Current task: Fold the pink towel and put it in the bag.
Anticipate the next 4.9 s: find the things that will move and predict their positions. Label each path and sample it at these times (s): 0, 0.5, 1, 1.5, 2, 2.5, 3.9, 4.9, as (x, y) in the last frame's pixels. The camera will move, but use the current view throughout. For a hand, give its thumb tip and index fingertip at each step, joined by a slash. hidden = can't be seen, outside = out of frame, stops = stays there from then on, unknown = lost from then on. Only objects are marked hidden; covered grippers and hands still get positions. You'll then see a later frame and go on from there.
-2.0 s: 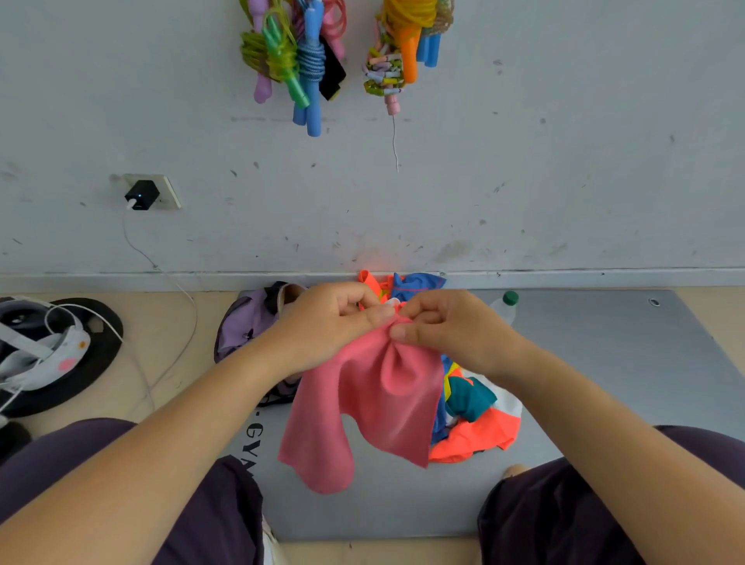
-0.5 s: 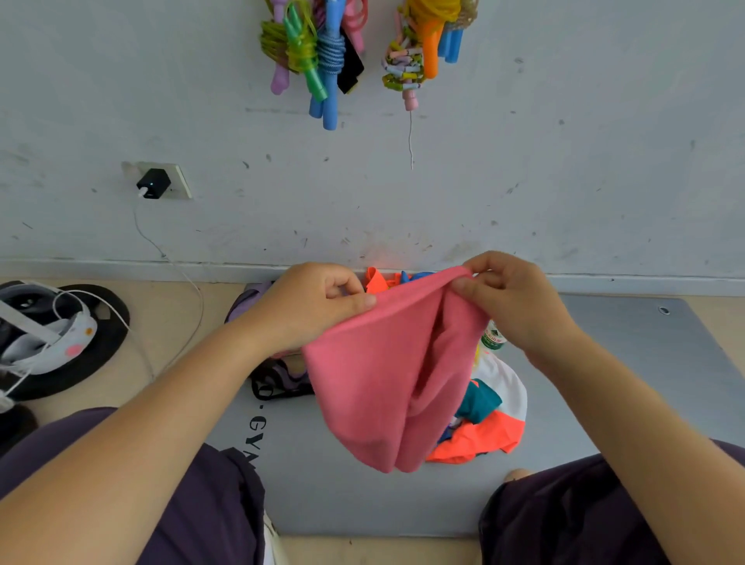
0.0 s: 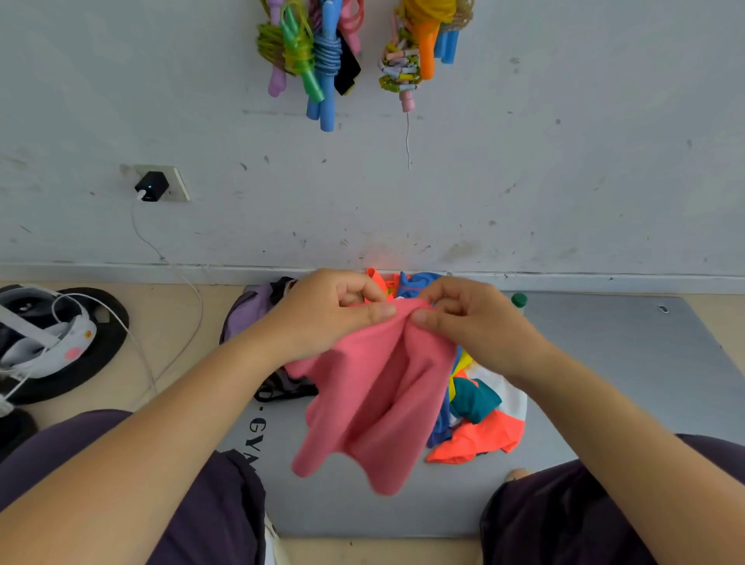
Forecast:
pink towel: (381, 384) (396, 374) (404, 384) (397, 374) (385, 388) (426, 398) (436, 376) (392, 332)
left hand: (395, 307)/(382, 316) (405, 318)/(402, 325) (370, 284)/(376, 299) (370, 276)/(377, 287) (383, 290)/(384, 303) (404, 298)/(422, 301) (384, 326)/(381, 328) (314, 274)/(313, 281)
right hand: (413, 316)/(417, 313) (404, 336)/(392, 311) (425, 314)/(433, 316) (436, 311)/(421, 305) (411, 345)/(421, 350) (418, 307)/(417, 308) (424, 336)/(436, 328) (490, 278)/(487, 280)

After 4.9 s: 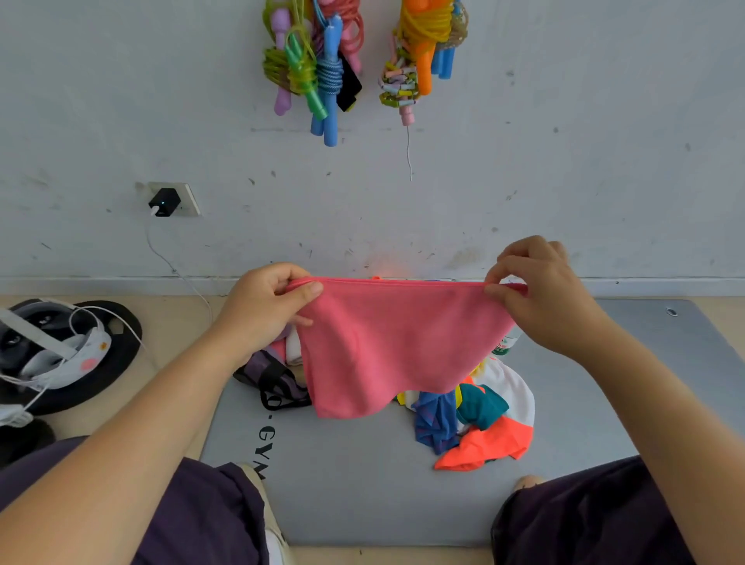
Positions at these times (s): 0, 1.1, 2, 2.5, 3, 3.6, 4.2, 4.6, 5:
pink towel: (396, 338) (392, 328) (405, 382) (406, 348) (419, 340) (408, 312) (412, 311) (412, 340) (408, 313)
left hand: (319, 284)/(318, 290) (364, 298)/(355, 299) (414, 325)/(418, 322) (357, 298)/(361, 299) (368, 261)/(374, 271) (376, 284)/(386, 287) (369, 282)/(371, 262) (365, 295)/(367, 251) (364, 295)/(364, 260)
right hand: (490, 284)/(486, 286) (432, 340)/(424, 336) (415, 326)/(434, 326) (460, 313)/(466, 307) (470, 269)/(471, 288) (450, 287)/(434, 277) (461, 279)/(456, 260) (453, 291)/(446, 266) (454, 295)/(449, 271)

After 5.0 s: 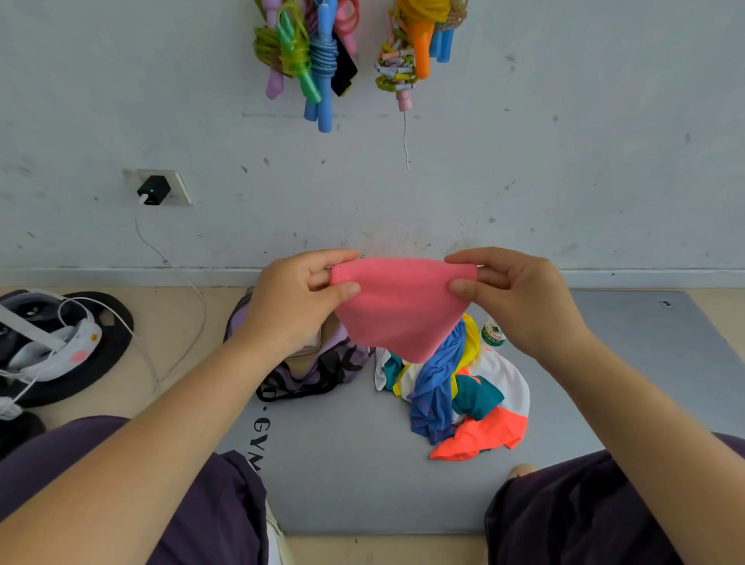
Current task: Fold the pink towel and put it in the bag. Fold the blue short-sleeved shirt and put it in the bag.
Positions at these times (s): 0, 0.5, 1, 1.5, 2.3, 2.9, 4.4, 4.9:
pink towel: (404, 303) (409, 320) (400, 322) (408, 311) (389, 319) (328, 231) (332, 320) (332, 311)
left hand: (360, 285)/(360, 248) (362, 271)/(356, 273) (360, 266)/(383, 262) (381, 303)/(376, 249) (359, 267)/(353, 279) (341, 216)/(341, 218) (283, 336)/(279, 318) (307, 321)/(298, 331)
right hand: (451, 285)/(447, 260) (462, 267)/(463, 278) (450, 274)/(418, 283) (452, 270)/(446, 267) (434, 282)/(409, 295) (330, 287)/(349, 275) (326, 315)/(346, 305) (387, 302)/(393, 289)

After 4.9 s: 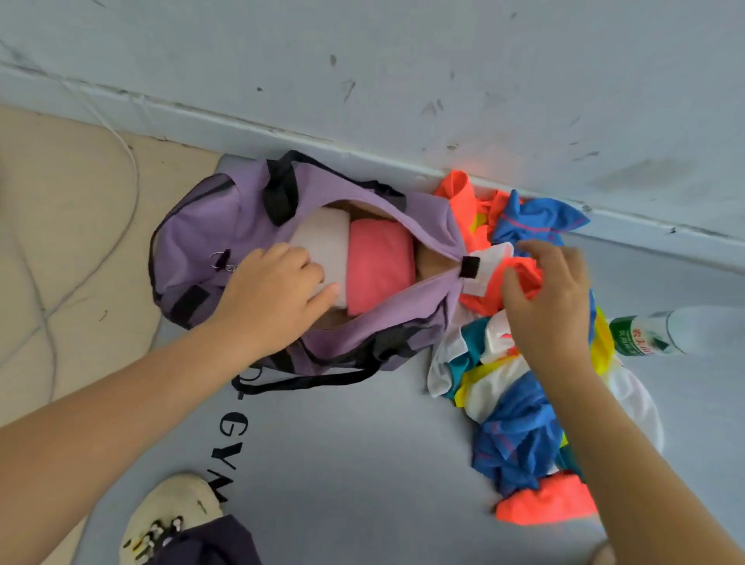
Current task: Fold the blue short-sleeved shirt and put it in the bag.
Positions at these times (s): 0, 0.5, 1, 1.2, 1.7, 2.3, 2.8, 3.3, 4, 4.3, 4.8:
blue short-sleeved shirt: (536, 402) (536, 402) (536, 402) (536, 402) (566, 372) (651, 413) hidden outside outside outside outside
orange, white, yellow and teal garment: (501, 344) (476, 329) (535, 347) (490, 354) (490, 357) (679, 561) stops
left hand: (340, 283)/(314, 284) (593, 325)/(591, 281) outside/(734, 352) (582, 400)/(554, 403) (579, 379)/(555, 359) outside unknown
right hand: (508, 270)/(524, 245) (634, 290)/(641, 325) outside (671, 440)/(652, 438) (648, 396)/(648, 433) outside unknown

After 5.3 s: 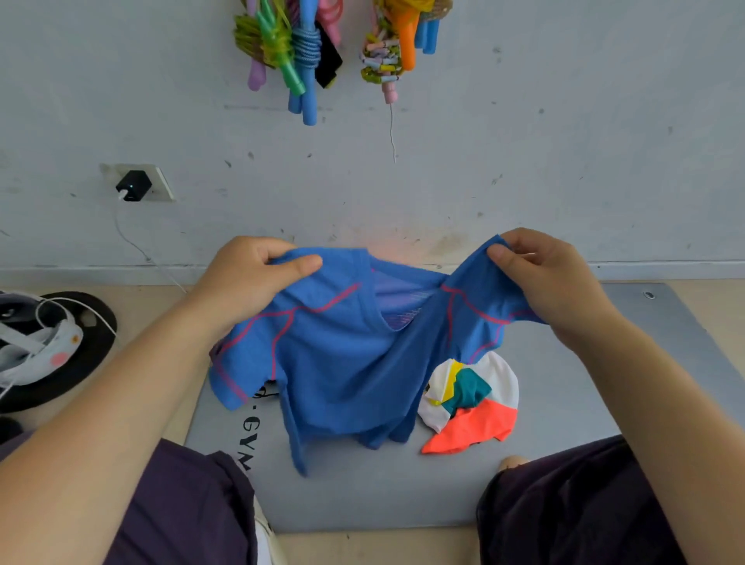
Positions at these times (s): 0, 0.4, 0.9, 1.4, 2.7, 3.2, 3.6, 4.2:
blue short-sleeved shirt: (361, 350) (370, 356) (369, 356) (373, 372) (380, 480) (383, 501) (383, 500) (374, 448)
left hand: (320, 260)/(308, 276) (296, 249)/(301, 265) (286, 255)/(273, 281) (151, 210)/(154, 257) (310, 370)/(310, 372) (310, 468)/(302, 486) (308, 480)/(308, 478) (288, 419)/(290, 404)
right hand: (492, 249)/(483, 256) (481, 262)/(472, 272) (473, 270)/(490, 265) (565, 206)/(555, 225) (425, 358)/(427, 363) (450, 455)/(464, 456) (447, 460)/(452, 461) (462, 396)/(461, 389)

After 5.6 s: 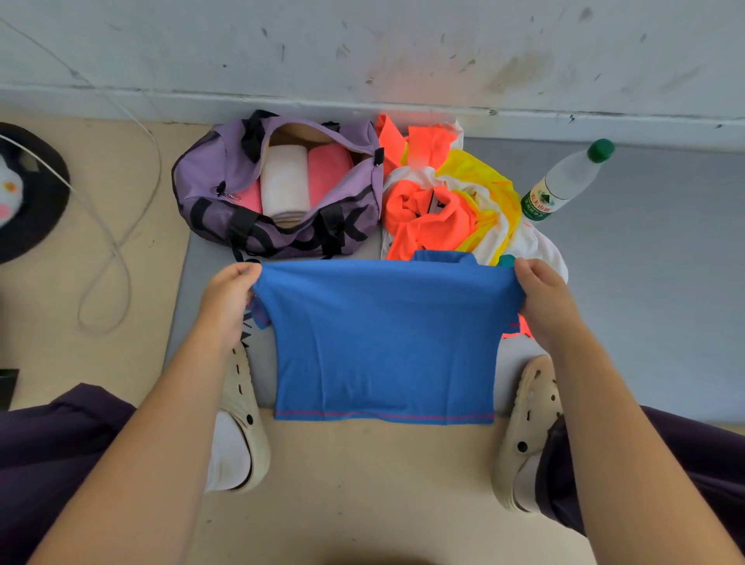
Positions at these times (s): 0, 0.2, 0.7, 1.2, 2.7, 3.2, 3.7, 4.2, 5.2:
blue short-sleeved shirt: (387, 332) (382, 309) (386, 189) (377, 337) (385, 358) (406, 347) (401, 348) (408, 347) (394, 351)
left hand: (256, 269)/(261, 274) (249, 248)/(251, 252) (178, 154)/(181, 162) (296, 355)/(296, 368) (372, 306)/(363, 288) (335, 293)/(310, 284) (317, 294)/(306, 307) (384, 337)/(364, 291) (348, 325)/(338, 317)
right hand: (516, 260)/(507, 278) (508, 261)/(505, 272) (598, 171)/(572, 178) (462, 346)/(476, 369) (438, 323)/(455, 323) (459, 310)/(480, 293) (441, 320)/(459, 294) (453, 309)/(471, 284) (443, 326)/(457, 313)

